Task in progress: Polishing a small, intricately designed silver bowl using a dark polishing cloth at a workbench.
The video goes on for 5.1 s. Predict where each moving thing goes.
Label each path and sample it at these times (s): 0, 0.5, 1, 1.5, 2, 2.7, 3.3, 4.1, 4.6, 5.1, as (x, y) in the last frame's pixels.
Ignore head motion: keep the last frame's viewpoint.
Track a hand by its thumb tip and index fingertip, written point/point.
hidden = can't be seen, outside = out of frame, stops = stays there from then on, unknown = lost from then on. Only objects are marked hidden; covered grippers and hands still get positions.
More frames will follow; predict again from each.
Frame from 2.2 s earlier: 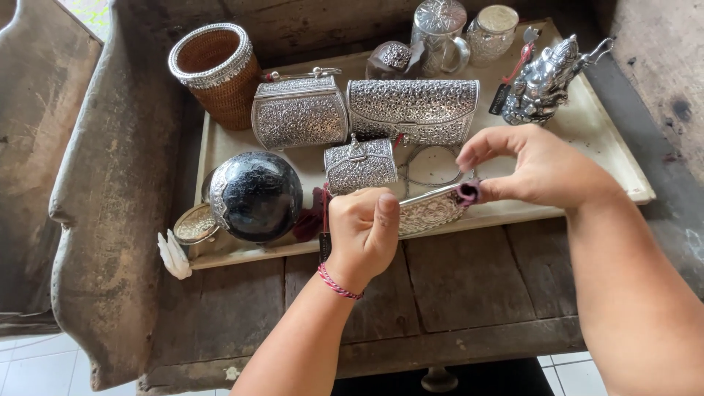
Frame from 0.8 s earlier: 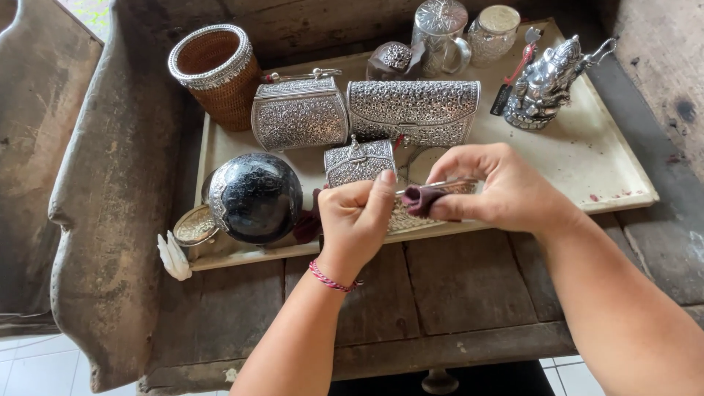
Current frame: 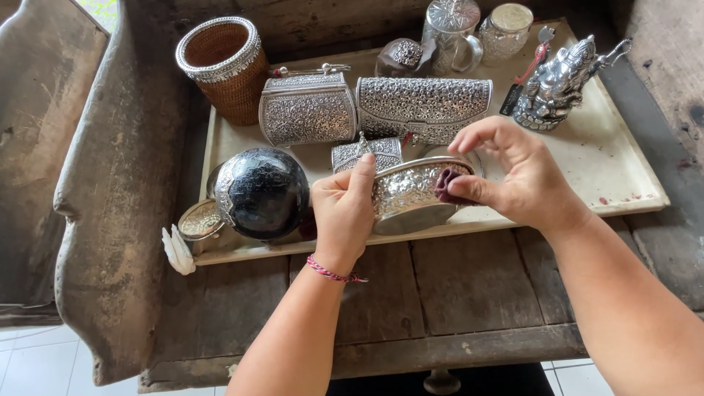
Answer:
embossed silver bowl: (416, 194) (414, 190) (419, 195) (440, 189) (432, 199) (437, 208) (435, 203) (427, 186) (425, 210) (427, 187)
dark maroon polishing cloth: (448, 186) (460, 174) (461, 182) (426, 202) (426, 216) (469, 183) (460, 187) (461, 170) (428, 202) (423, 201)
left hand: (367, 159)/(370, 198) (367, 160)/(360, 206) (375, 163)/(356, 211) (405, 172)/(382, 219) (388, 187)/(389, 225) (394, 199)/(389, 231) (399, 183)/(382, 225) (384, 160)/(381, 200) (398, 173)/(387, 224) (365, 161)/(384, 215)
right hand: (445, 187)/(458, 155) (452, 170)/(450, 166) (460, 181)/(462, 189) (418, 212)/(429, 175) (405, 230)/(413, 166) (467, 180)/(469, 131) (459, 188)/(453, 158) (461, 155)/(458, 173) (425, 201)/(440, 187) (422, 211)/(438, 133)

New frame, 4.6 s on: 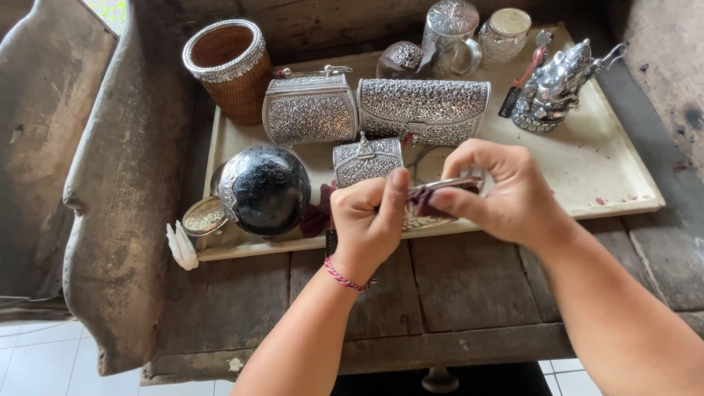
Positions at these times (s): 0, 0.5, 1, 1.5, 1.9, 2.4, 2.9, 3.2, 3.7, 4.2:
embossed silver bowl: (425, 209) (428, 187) (429, 188) (422, 194) (427, 209) (432, 185) (426, 183) (410, 180) (400, 169) (400, 168)
dark maroon polishing cloth: (428, 201) (423, 201) (416, 209) (436, 193) (432, 192) (415, 204) (415, 200) (424, 204) (408, 208) (405, 214)
left hand: (399, 172)/(388, 223) (367, 162)/(385, 214) (378, 165)/(370, 215) (374, 165)/(370, 217) (388, 171)/(380, 221) (380, 166)/(381, 218) (376, 164)/(385, 218) (354, 154)/(358, 205) (341, 147)/(343, 194) (342, 143)/(345, 193)
right hand: (425, 200)/(440, 187) (422, 210)/(438, 135) (431, 209)/(435, 131) (454, 188)/(447, 129) (444, 184)/(444, 124) (422, 209)/(425, 136) (417, 213)/(426, 128) (422, 217)/(441, 117) (394, 222)/(455, 104) (390, 234)/(432, 117)

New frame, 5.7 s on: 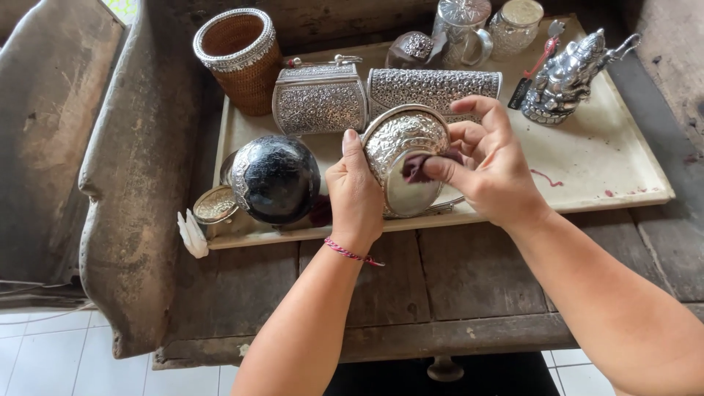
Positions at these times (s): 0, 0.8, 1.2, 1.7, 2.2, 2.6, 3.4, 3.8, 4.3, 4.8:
embossed silver bowl: (407, 157) (416, 159) (427, 178) (432, 183) (429, 185) (431, 179) (417, 180) (445, 194) (421, 190) (414, 187)
dark maroon polishing cloth: (420, 167) (415, 202) (468, 168) (471, 183) (470, 181) (446, 184) (449, 163) (444, 182) (454, 189) (455, 177)
left hand: (348, 135)/(353, 179) (359, 138)/(358, 187) (369, 155)/(395, 189) (380, 159)/(398, 202) (373, 158)/(389, 202) (377, 155)/(393, 201) (365, 158)/(390, 191) (405, 160)/(432, 169) (375, 151)/(371, 201) (361, 150)/(366, 194)
right hand: (427, 165)/(453, 113) (399, 212)/(483, 82) (466, 165)/(459, 127) (468, 180)/(459, 160) (464, 178)/(462, 169) (437, 199)/(443, 176) (438, 163)/(440, 169) (447, 172)/(458, 194) (443, 192)/(440, 185) (453, 181)/(447, 143)

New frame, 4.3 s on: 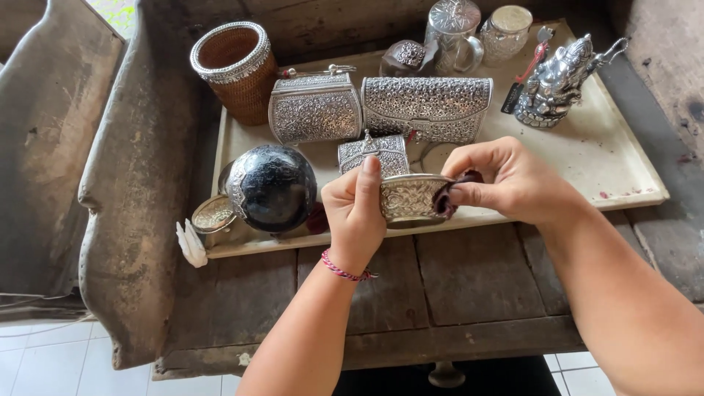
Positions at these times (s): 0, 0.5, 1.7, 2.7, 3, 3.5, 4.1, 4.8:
embossed silver bowl: (416, 198) (409, 194) (423, 207) (410, 192) (410, 197) (406, 193) (397, 185) (420, 200)
dark maroon polishing cloth: (448, 197) (450, 185) (427, 196) (428, 199) (435, 202) (445, 180) (441, 193) (413, 190)
left hand: (369, 160)/(367, 209) (356, 160)/(362, 203) (380, 173)/(385, 221) (356, 166)/(367, 204) (365, 169)/(368, 210) (353, 167)/(358, 206) (339, 163)/(356, 187) (372, 169)/(388, 208)
right hand: (437, 200)/(434, 193) (447, 188)/(441, 150) (430, 199)/(423, 134) (432, 206)/(423, 122) (440, 203)/(425, 129) (444, 191)/(430, 133) (438, 201)/(430, 130) (420, 207)/(414, 119)

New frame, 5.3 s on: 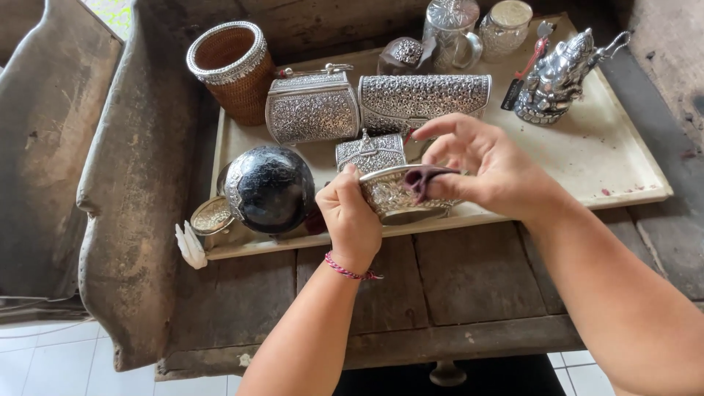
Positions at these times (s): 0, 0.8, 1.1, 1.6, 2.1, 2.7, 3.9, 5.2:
embossed silver bowl: (400, 192) (431, 199) (439, 197) (430, 186) (431, 191) (422, 193) (423, 192) (428, 186)
dark maroon polishing cloth: (422, 180) (440, 183) (416, 206) (407, 208) (411, 201) (436, 178) (464, 180) (416, 187)
left hand: (347, 167)/(359, 200) (407, 169)/(393, 211) (405, 166)/(401, 214) (389, 156)/(370, 204) (392, 163)/(376, 208) (379, 158)/(373, 203) (382, 161)/(365, 205) (384, 155)/(379, 199)
right hand: (424, 189)/(413, 131) (437, 191)/(441, 183) (419, 206)/(425, 187) (413, 211)/(416, 170) (418, 206)/(420, 157) (445, 183)/(442, 146) (466, 187)/(462, 146) (422, 196)/(426, 186)

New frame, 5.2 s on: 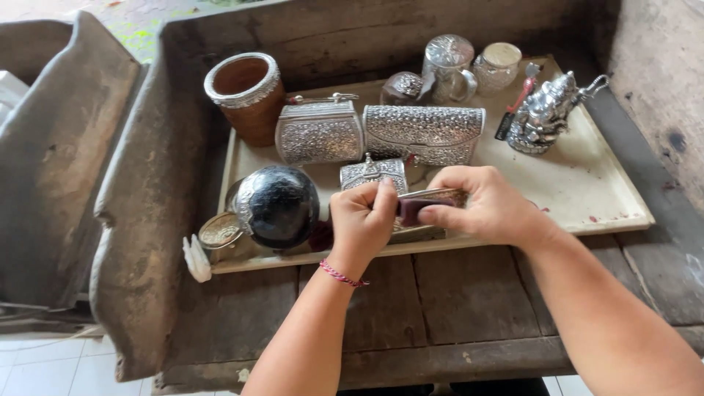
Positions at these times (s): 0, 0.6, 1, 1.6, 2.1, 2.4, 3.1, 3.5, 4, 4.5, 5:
dark maroon polishing cloth: (416, 210) (445, 207) (423, 204) (448, 195) (449, 216) (440, 205) (423, 216) (446, 195) (469, 197) (469, 199) (465, 192)
right hand: (421, 218)/(425, 209) (448, 216)/(444, 205) (431, 212)/(435, 199) (455, 201)/(449, 180) (450, 224)/(449, 202) (444, 212)/(436, 198) (432, 227)/(436, 205) (449, 203)/(451, 188) (465, 202)/(462, 195) (466, 201)/(460, 193) (463, 197)/(456, 189)

